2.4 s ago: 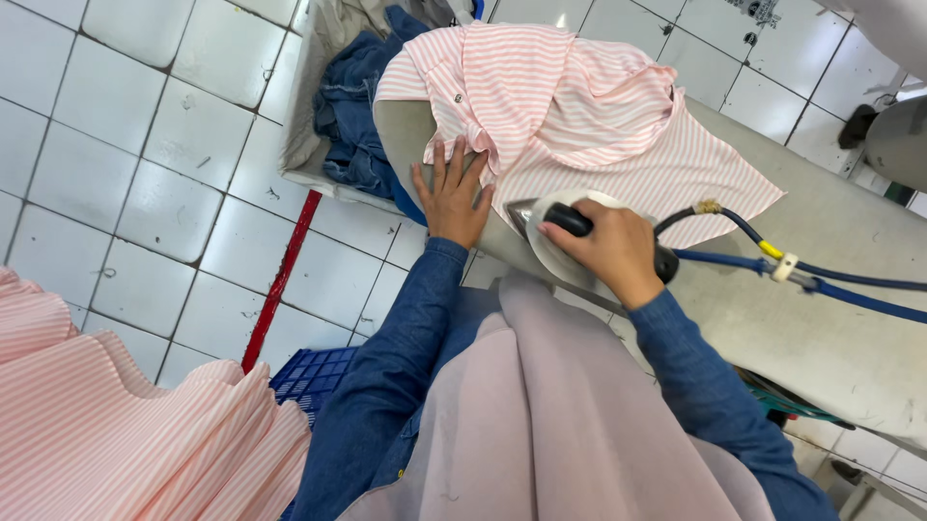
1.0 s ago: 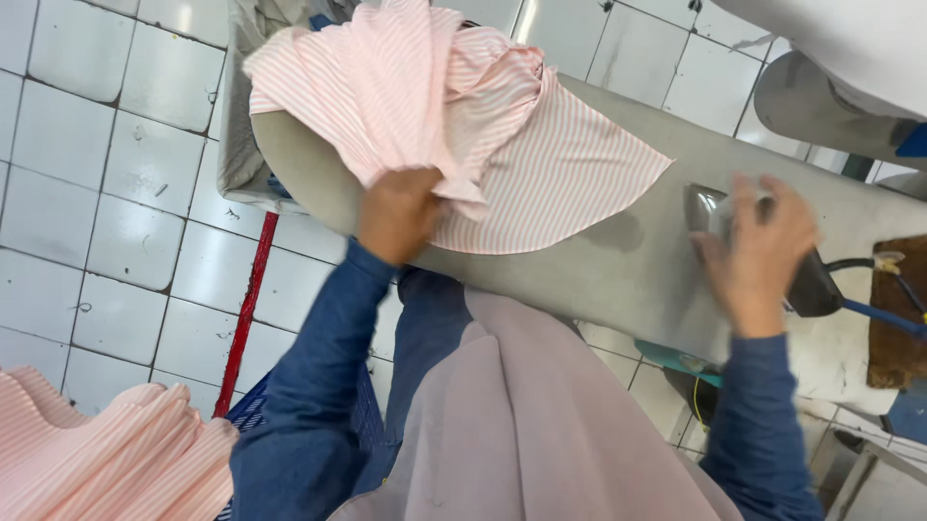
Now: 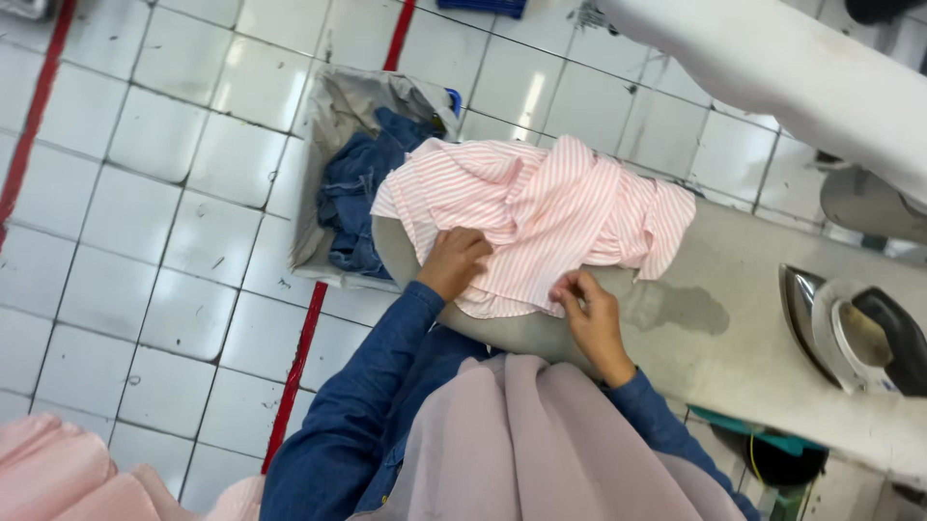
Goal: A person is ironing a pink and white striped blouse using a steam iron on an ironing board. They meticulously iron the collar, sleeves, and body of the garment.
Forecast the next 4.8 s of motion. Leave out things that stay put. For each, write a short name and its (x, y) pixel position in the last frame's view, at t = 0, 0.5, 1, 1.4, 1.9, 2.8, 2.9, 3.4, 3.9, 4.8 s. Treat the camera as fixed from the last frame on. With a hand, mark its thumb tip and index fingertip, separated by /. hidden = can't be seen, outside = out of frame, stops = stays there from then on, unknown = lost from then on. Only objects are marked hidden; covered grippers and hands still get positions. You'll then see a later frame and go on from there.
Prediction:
pink and white striped blouse: (536, 217) (549, 186) (532, 201) (558, 190) (611, 231) (638, 234) (604, 230) (583, 239) (574, 239) (593, 244)
steam iron with black handle: (852, 333) (852, 333) (852, 333) (852, 333) (852, 333) (852, 333) (852, 333) (847, 343) (822, 334) (885, 340)
left hand: (490, 279)/(494, 259) (486, 190)/(492, 178) (460, 249)/(483, 252) (460, 346)/(512, 365) (726, 318)/(766, 296) (755, 218)/(763, 221) (701, 283)/(708, 284) (678, 330)/(672, 336) (674, 331)/(675, 327) (615, 335)/(609, 304)
right hand: (556, 297)/(558, 295) (544, 248)/(534, 251) (667, 277)/(672, 275) (785, 392)/(780, 376) (827, 377)/(833, 373) (902, 257)/(899, 261) (803, 297)/(795, 301) (821, 339)/(837, 318) (782, 355)/(785, 320) (848, 332)/(857, 303)

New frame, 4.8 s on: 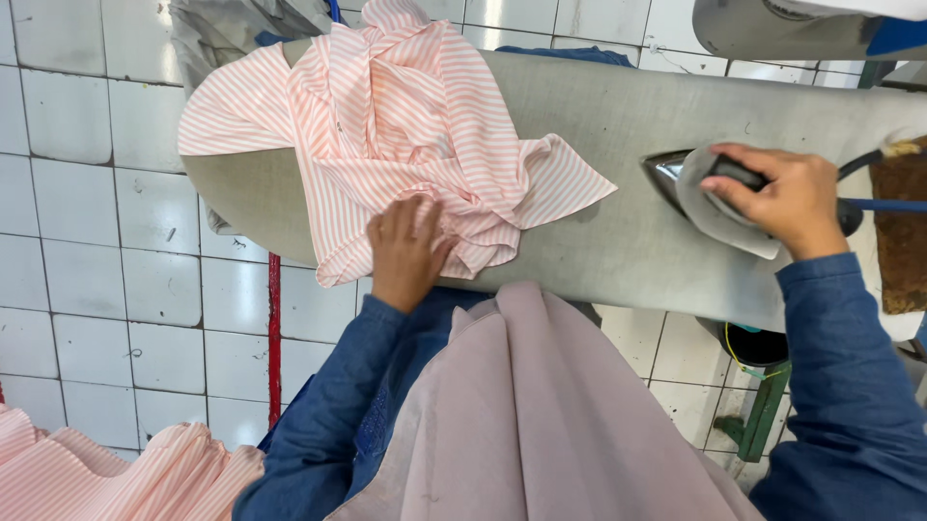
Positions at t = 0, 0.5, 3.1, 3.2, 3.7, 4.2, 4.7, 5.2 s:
pink and white striped blouse: (406, 145) (407, 157) (381, 45) (397, 110) (423, 136) (432, 127) (410, 123) (380, 110)
steam iron with black handle: (739, 195) (720, 212) (720, 212) (720, 212) (720, 212) (646, 222) (555, 245) (218, 212)
left hand: (458, 244)/(439, 211) (361, 207)/(363, 195) (1, 60)/(7, 29) (161, 150)/(178, 129) (268, 182)/(250, 142) (225, 162)/(194, 151) (212, 166)/(193, 163) (209, 164)/(187, 158)
right hand: (707, 193)/(720, 156) (495, 245)/(500, 204) (795, 184)/(780, 162) (657, 240)/(650, 222) (569, 266)/(592, 222) (618, 201)/(646, 172) (556, 219)/(578, 198) (246, 193)/(279, 164)

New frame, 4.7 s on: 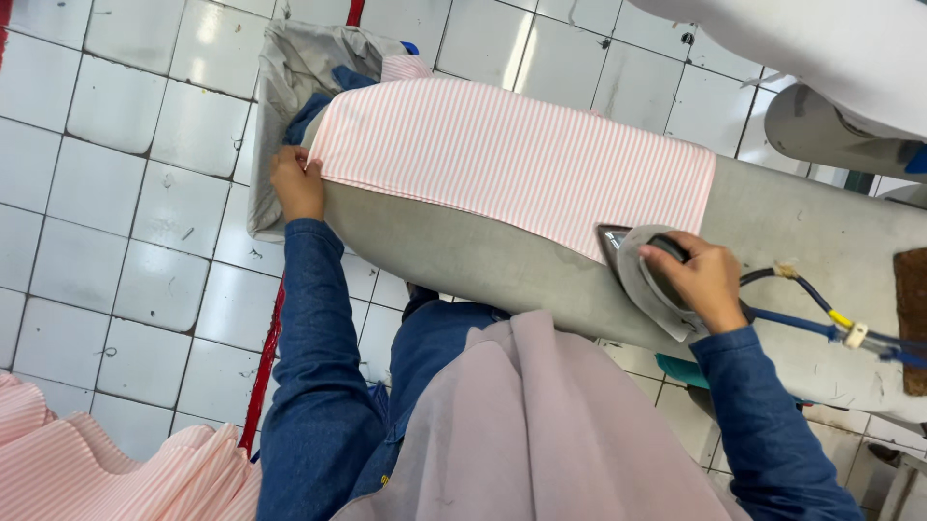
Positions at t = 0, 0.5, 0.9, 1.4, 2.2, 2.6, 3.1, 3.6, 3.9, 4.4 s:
pink and white striped blouse: (507, 159) (502, 142) (446, 123) (484, 137) (509, 156) (509, 167) (603, 188) (411, 137) outside (277, 190)
steam iron with black handle: (663, 278) (385, 194) (312, 193) (313, 177) (637, 245) (686, 318) (804, 271) hidden hidden hidden
left hand: (320, 163)/(306, 157) (322, 160)/(304, 151) (323, 153)/(313, 147) (329, 155)/(319, 147) (308, 166)/(295, 159) (293, 189)/(306, 161) (530, 111)/(534, 109) (363, 93)/(305, 71) (118, 198)/(111, 194) (404, 257)/(401, 237)
right hand: (645, 261)/(662, 246) (379, 188)/(407, 169) (326, 180)/(365, 163) (325, 176)/(359, 159) (629, 234)/(646, 231) (655, 339)/(671, 326) (768, 233)/(818, 181) outside outside unknown

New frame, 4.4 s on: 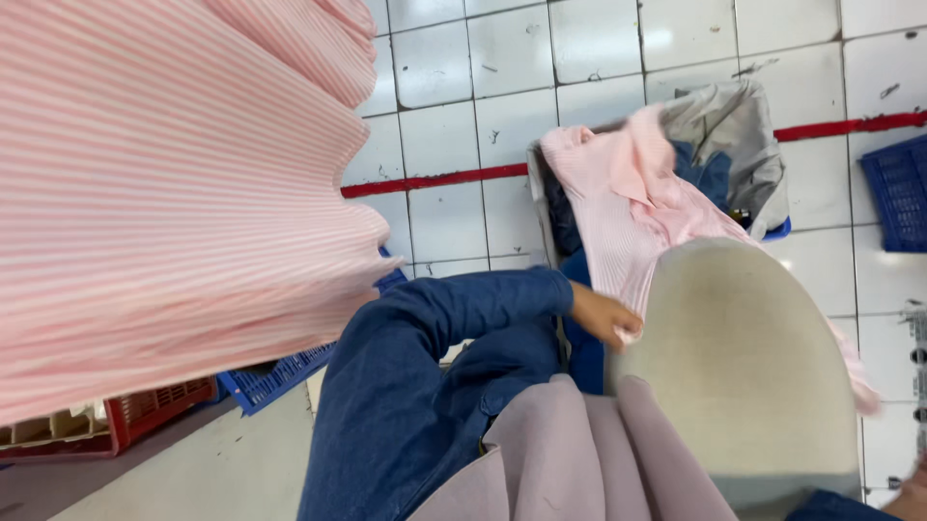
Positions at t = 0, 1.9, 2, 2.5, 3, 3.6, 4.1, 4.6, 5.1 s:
pink and white striped blouse: (652, 210) (757, 433) (749, 421) (754, 426) (756, 453) (764, 460) (735, 449) (742, 463) (765, 439)
left hand: (637, 361)/(651, 345) (759, 202)/(739, 216) (787, 238)/(770, 240) (772, 296)/(818, 287) (896, 347)/(922, 346) (716, 235)/(720, 240) (727, 306)/(750, 272) (739, 414)/(762, 406) (812, 376)/(847, 377)

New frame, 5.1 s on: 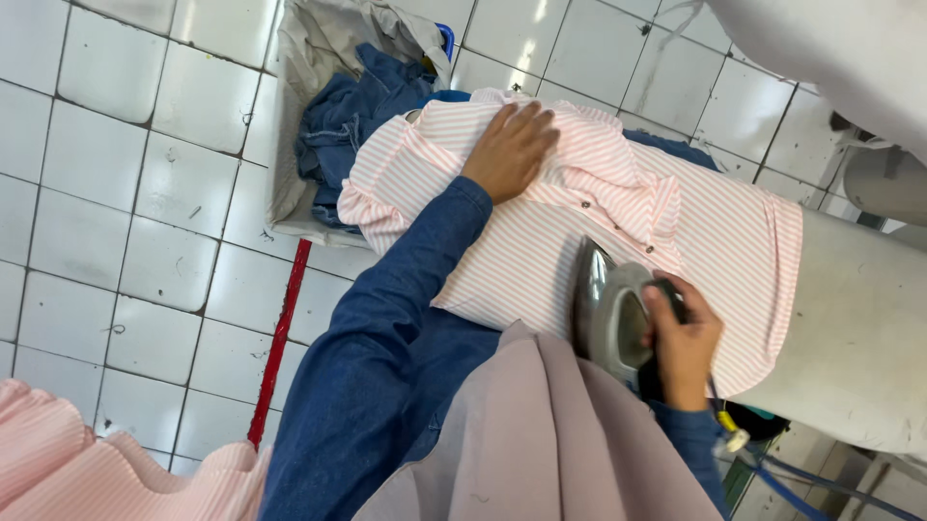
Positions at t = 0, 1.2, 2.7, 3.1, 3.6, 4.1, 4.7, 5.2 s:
pink and white striped blouse: (579, 232) (535, 134) (488, 193) (498, 236) (488, 247) (494, 218) (507, 233) (521, 201)
steam iron with black handle: (626, 321) (461, 111) (482, 249) (404, 234) (400, 235) (512, 283) (459, 278) (465, 199)
left hand: (541, 163)/(552, 137) (425, 66)/(473, 104) (402, 247)/(391, 229) (391, 231)/(366, 207) (415, 263)/(388, 242) (472, 262)/(466, 273) (393, 217)/(377, 191) (440, 139)/(433, 107)
right hand: (651, 298)/(659, 283) (458, 182)/(479, 160) (494, 235)/(504, 212) (410, 216)/(421, 200) (398, 211)/(410, 196) (510, 246)/(516, 237) (454, 269)/(459, 241) (464, 172)/(477, 161)

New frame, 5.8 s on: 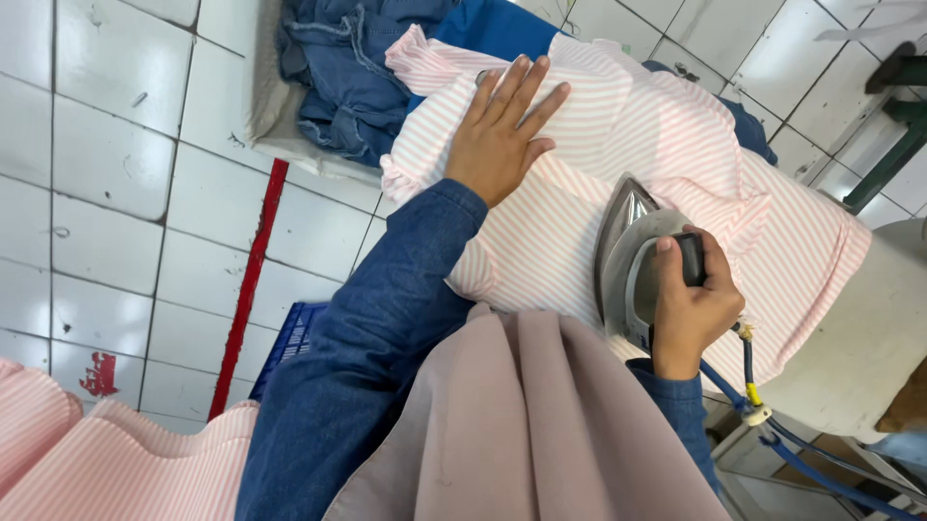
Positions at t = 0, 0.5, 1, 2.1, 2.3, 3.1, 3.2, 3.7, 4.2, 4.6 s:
pink and white striped blouse: (608, 188) (652, 233) (648, 263) (629, 262) (640, 256) (652, 267) (651, 261) (626, 236) (595, 225) (552, 213)
steam iron with black handle: (652, 268) (735, 356) hidden (874, 379) (874, 379) (871, 366) (868, 363) (674, 199) (677, 197) (583, 173)
left hand: (563, 150)/(570, 93) (548, 151)/(543, 149) (535, 161)/(494, 156) (414, 184)/(396, 153) (463, 214)/(440, 175) (559, 152)/(581, 130) (559, 142)/(576, 105) (569, 119)/(580, 115) (560, 108)/(570, 73) (442, 66)/(483, 70)
right hand: (671, 248)/(684, 239) (787, 338)/(783, 324) unknown

